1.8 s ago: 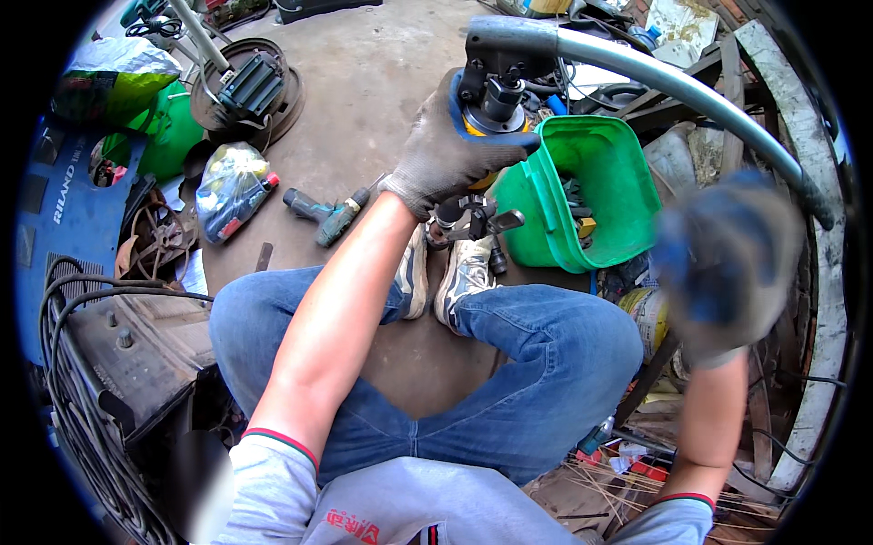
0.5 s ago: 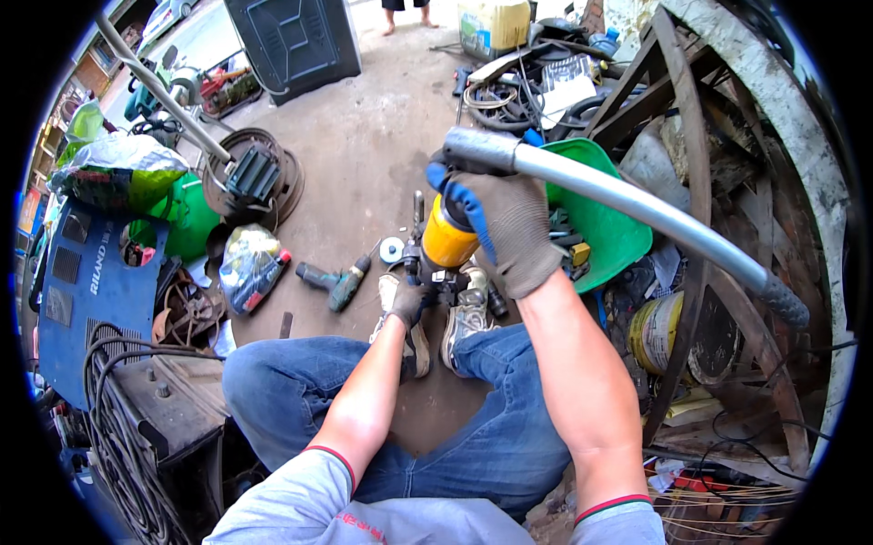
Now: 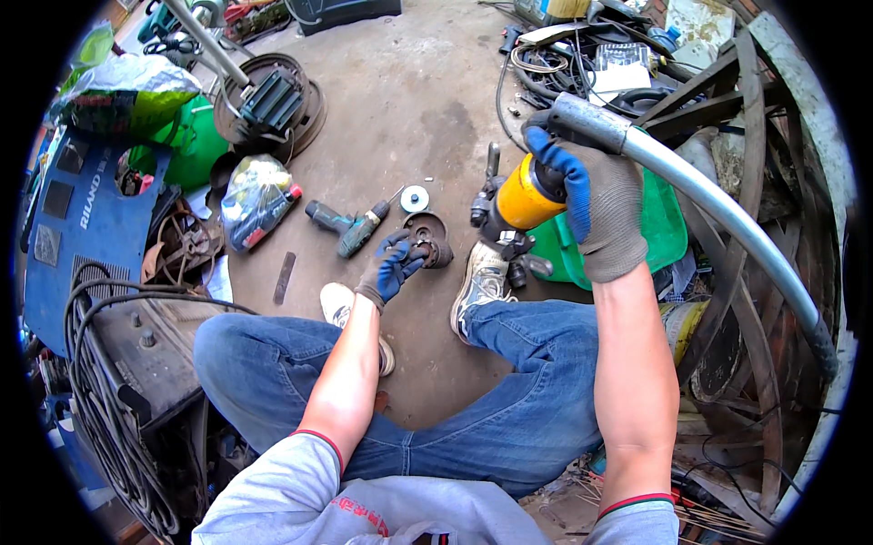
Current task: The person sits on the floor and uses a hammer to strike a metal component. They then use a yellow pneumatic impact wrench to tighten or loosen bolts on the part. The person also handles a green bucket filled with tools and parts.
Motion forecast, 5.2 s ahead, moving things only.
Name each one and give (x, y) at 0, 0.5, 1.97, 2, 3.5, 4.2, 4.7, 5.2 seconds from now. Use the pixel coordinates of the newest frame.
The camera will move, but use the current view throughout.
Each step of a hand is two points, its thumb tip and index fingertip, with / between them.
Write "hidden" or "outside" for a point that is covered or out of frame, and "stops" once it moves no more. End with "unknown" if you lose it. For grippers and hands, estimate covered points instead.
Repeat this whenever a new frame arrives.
yellow hydraulic puller with long metal lever: (528, 195) (538, 201) (559, 207) (561, 206) (548, 210) (525, 211) (499, 216) (499, 206)
metal motor rotor with shaft: (427, 253) (420, 276) (410, 277) (410, 277) (469, 252) stops
left hand: (403, 241)/(408, 232) (351, 265)/(364, 266) (428, 277)/(429, 261) (427, 279)/(429, 262) (484, 256)/(472, 237) (489, 258)/(480, 246) (483, 255)/(474, 242) (484, 259)/(470, 249)
right hand: (535, 140)/(536, 130) (563, 147)/(560, 140) (595, 160)/(586, 150) (597, 158)/(587, 150) (581, 155)/(573, 147) (564, 152)/(549, 144) (537, 158)/(526, 144) (531, 141)/(524, 128)

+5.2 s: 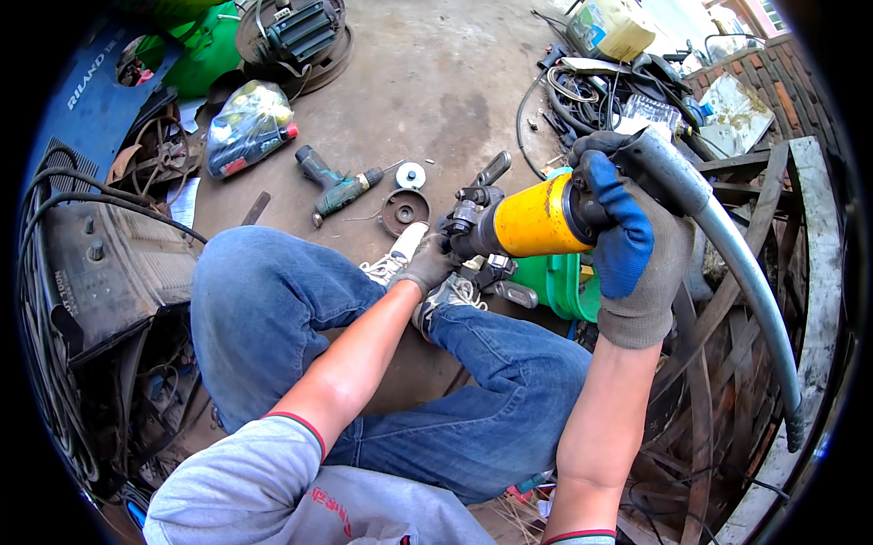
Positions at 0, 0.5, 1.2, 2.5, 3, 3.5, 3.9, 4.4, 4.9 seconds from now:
yellow hydraulic puller with long metal lever: (539, 218) (524, 205) (508, 197) (516, 194) (515, 198) (516, 194) stops
left hand: (462, 257)/(450, 243) (452, 249)/(454, 224) (460, 256)/(456, 228) (459, 252)/(455, 210) (463, 246)/(458, 218) (468, 253)/(457, 219) (467, 254)/(462, 240) (467, 256)/(464, 240) (482, 261)/(477, 235)
right hand: (595, 169)/(590, 153) (578, 171)/(564, 163) (555, 146)/(556, 109) (579, 129)/(563, 112) (574, 144)/(567, 120) (577, 152)/(563, 140) (562, 142)/(559, 139) (565, 145)/(554, 129) (568, 143)/(560, 136)

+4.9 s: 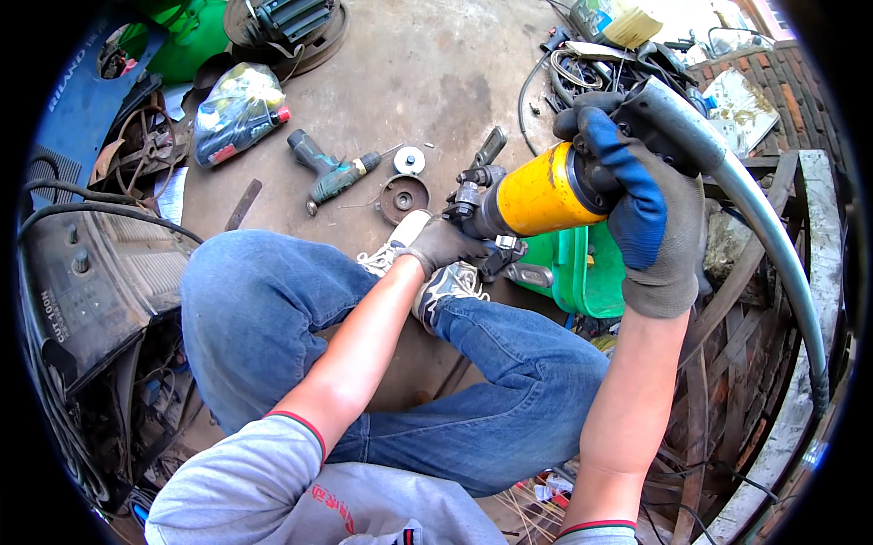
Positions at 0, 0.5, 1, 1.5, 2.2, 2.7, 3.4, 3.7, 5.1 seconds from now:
yellow hydraulic puller with long metal lever: (542, 192) (532, 190) (571, 205) (588, 223) (577, 217) (592, 220) (586, 222) (566, 213) (595, 223)
left hand: (485, 251)/(479, 223) (486, 250)/(478, 226) (471, 244)/(464, 225) (463, 238)/(461, 219) (444, 244)/(453, 215) (453, 240)/(455, 217) (457, 245)/(455, 220) (452, 242)/(448, 221) (499, 257)/(484, 220)
right hand: (596, 144)/(588, 136) (589, 200)/(620, 191) (643, 159)/(650, 123) (619, 220)/(628, 170) (623, 198)/(646, 155) (632, 181)/(634, 164) (657, 178)/(671, 158) (610, 168)/(648, 137) (720, 195)/(715, 188)

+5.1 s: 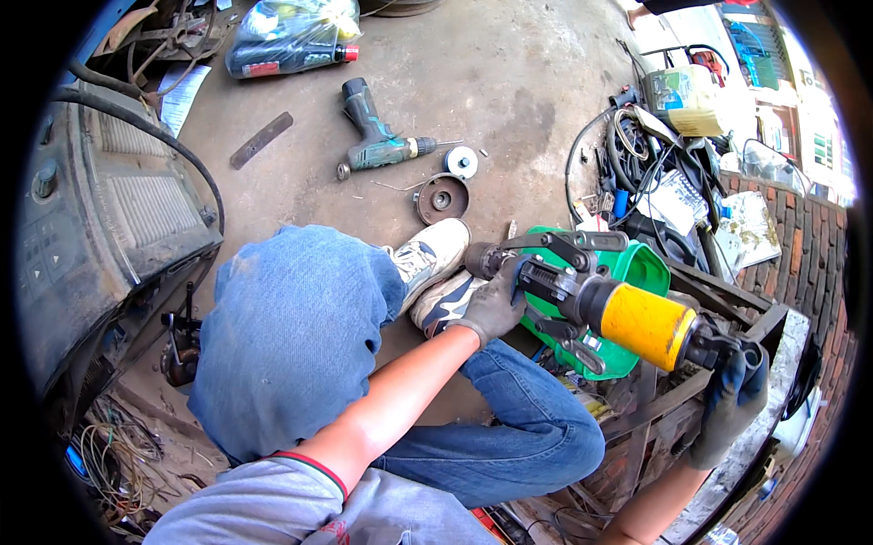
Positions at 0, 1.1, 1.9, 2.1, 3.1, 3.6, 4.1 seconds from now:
yellow hydraulic puller with long metal lever: (644, 324) (640, 327) (643, 326) (648, 324) (640, 284) (644, 269) (647, 287)
metal motor rotor with shaft: (488, 262) (497, 267) (491, 261) (550, 318) hidden hidden hidden
left hand: (523, 296)/(520, 256) (511, 281)/(517, 258) (503, 276)/(503, 256) (510, 215)/(516, 194) (648, 326)/(672, 259) (658, 318)/(681, 254) (654, 324)/(674, 257)
right hand: (739, 354)/(735, 342) (721, 352)/(740, 348) (726, 340)/(732, 333) (723, 336)/(735, 317) (774, 398)/(784, 398) (685, 393)/(686, 401) (732, 411)/(742, 413)

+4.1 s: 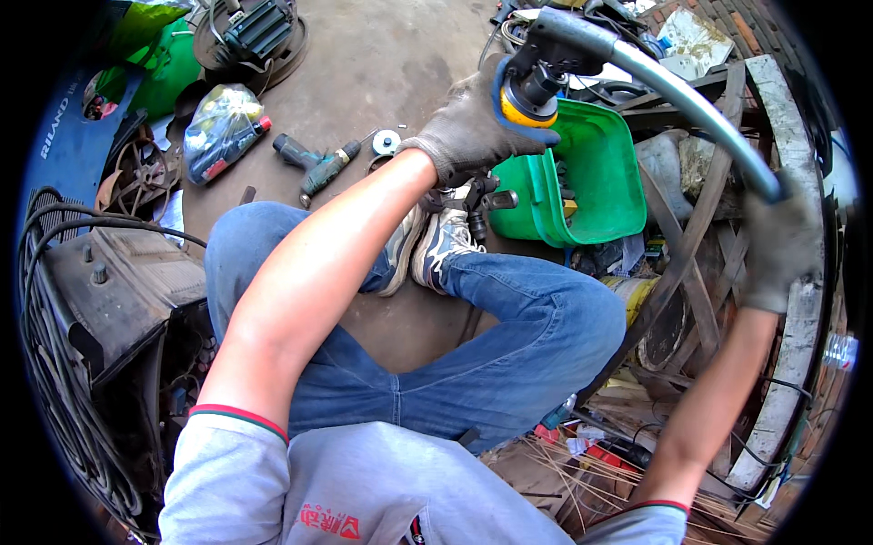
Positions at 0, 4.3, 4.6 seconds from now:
yellow hydraulic puller with long metal lever: (521, 116) (502, 105) (509, 106)
left hand: (550, 138)/(525, 77) (542, 123)/(503, 61) (544, 126)/(506, 66)
right hand: (744, 180)/(761, 178) (759, 199)/(766, 189) unknown

